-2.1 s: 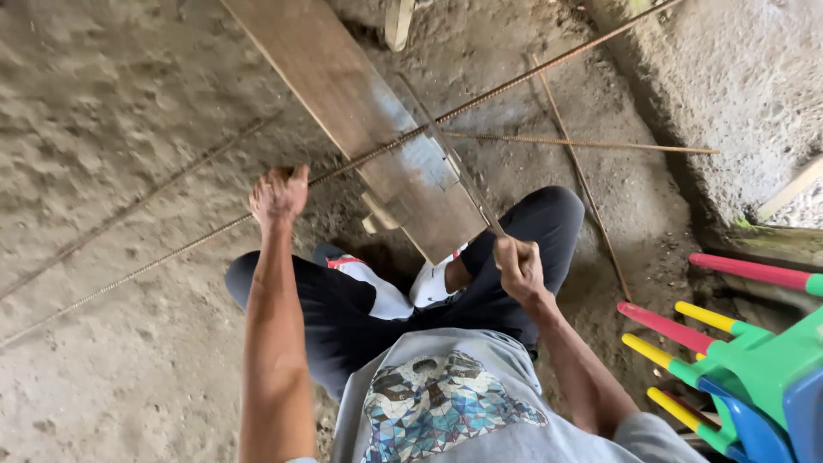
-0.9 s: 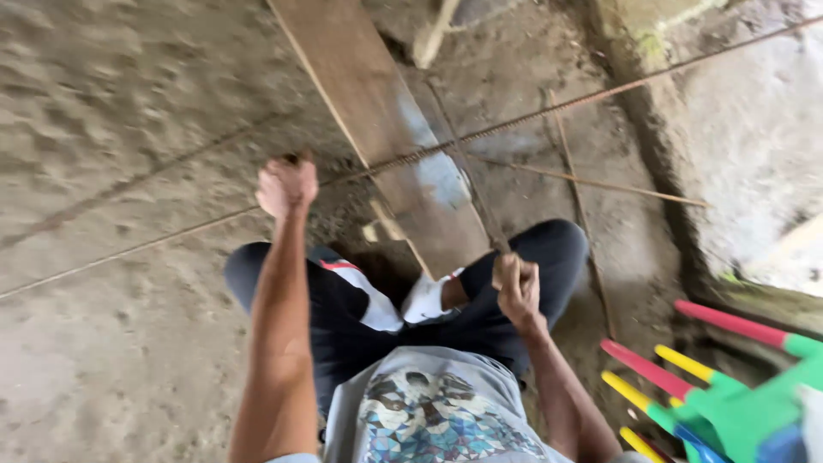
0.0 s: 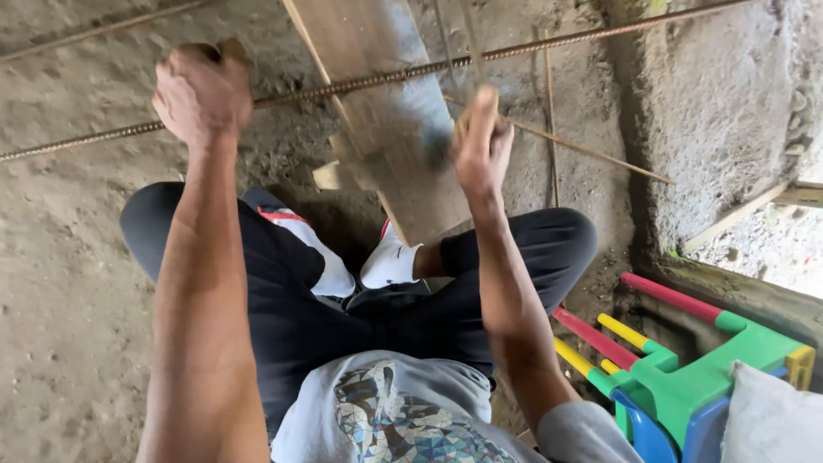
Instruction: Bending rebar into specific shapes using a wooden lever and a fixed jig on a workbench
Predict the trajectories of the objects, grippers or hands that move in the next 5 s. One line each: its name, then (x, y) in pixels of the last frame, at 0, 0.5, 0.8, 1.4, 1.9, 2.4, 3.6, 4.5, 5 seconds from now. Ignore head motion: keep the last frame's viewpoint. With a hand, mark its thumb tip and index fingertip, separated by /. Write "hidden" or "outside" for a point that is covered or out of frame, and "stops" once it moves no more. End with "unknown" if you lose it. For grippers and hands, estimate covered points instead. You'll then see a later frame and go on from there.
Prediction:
metal hacksaw: (465, 45) (474, 92) (458, 48) (467, 64) outside outside outside (482, 106) (474, 80)
left hand: (220, 44)/(220, 70) (214, 44)/(222, 75) (215, 43)/(217, 72) (216, 51)/(223, 77) (221, 51)/(225, 74) (224, 47)/(228, 76) (228, 39)/(235, 72) (282, 69)/(254, 106) (252, 80)/(234, 112)
right hand: (485, 106)/(472, 149) (513, 191)/(485, 219) (489, 155)/(485, 192) (509, 164)/(506, 211) (502, 103)/(487, 163) (488, 105)/(475, 155) (487, 88)/(477, 143) (534, 176)/(502, 206) (500, 175)/(497, 211)

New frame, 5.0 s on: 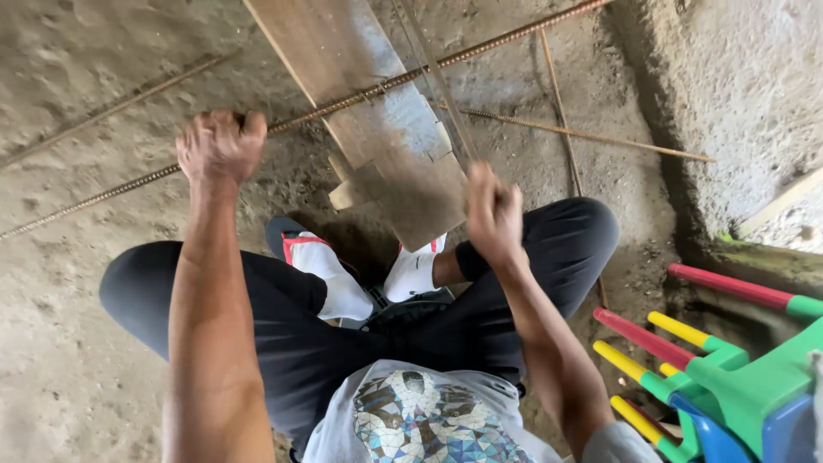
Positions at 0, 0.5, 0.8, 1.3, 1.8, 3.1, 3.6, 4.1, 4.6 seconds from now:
metal hacksaw: (437, 84) (423, 41) (440, 101) (446, 114) (417, 60) (447, 113) (423, 39) (420, 22) (431, 43)
right hand: (477, 171)/(480, 207) (449, 109)/(442, 129) (488, 204)/(493, 237) (480, 220)/(487, 259) (476, 161)/(458, 206) (494, 210)/(493, 217) (468, 137)/(460, 185) (446, 91)/(441, 144) (466, 144)/(472, 193)

